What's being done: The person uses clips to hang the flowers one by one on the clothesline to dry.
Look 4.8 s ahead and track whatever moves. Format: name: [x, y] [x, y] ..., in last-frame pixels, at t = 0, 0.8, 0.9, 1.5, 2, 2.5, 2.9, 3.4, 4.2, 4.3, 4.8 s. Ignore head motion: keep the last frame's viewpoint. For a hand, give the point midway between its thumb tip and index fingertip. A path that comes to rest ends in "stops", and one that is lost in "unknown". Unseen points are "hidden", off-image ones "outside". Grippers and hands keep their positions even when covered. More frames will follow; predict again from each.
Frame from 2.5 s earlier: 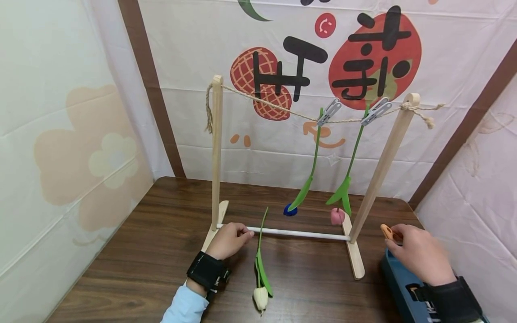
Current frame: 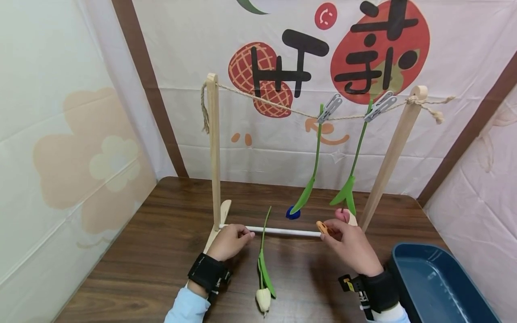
white tulip with green stem: [262, 255] [262, 255] [262, 255] [262, 254] [260, 254] [261, 253] [262, 251] [262, 245] [267, 225] [267, 222] [265, 207]
left hand: [241, 236] [248, 241] [249, 241] [253, 241] [251, 242] [252, 243] [253, 241] [255, 234] [257, 213] [257, 210] [255, 196]

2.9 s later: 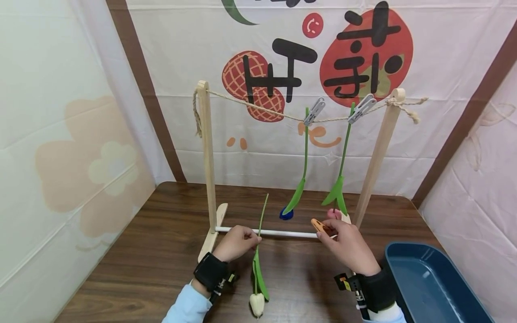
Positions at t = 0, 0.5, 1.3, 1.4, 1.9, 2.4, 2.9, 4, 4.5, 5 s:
white tulip with green stem: [257, 252] [255, 245] [259, 225] [259, 223] [256, 208] [254, 191] [252, 189] [249, 183] stops
orange clip: [319, 226] [319, 226] [318, 225] [318, 226] [319, 222] [318, 223] [318, 223] [327, 200] [321, 172] [300, 139]
left hand: [247, 242] [249, 235] [250, 213] [249, 211] [246, 197] [246, 180] [244, 176] [242, 170] stops
right hand: [307, 230] [307, 229] [306, 229] [306, 229] [307, 225] [305, 226] [306, 227] [317, 202] [312, 174] [292, 144]

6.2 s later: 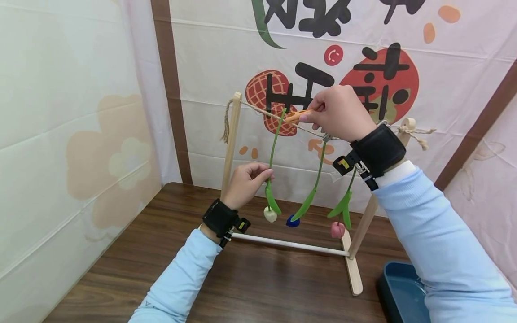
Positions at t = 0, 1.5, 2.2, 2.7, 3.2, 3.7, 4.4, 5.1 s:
orange clip: [297, 117] [287, 120] stops
left hand: [263, 172] [263, 173] [264, 174] [263, 171] [257, 172] [253, 176] [250, 183] [253, 193]
right hand: [293, 119] [281, 124] [282, 121] [284, 118] [292, 113] [302, 121] [306, 152] [311, 183]

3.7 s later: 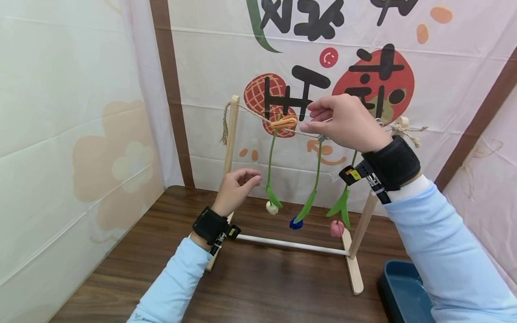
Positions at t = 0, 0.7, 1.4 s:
left hand: [251, 176] [248, 182] [251, 192]
right hand: [295, 121] [301, 150] [306, 181]

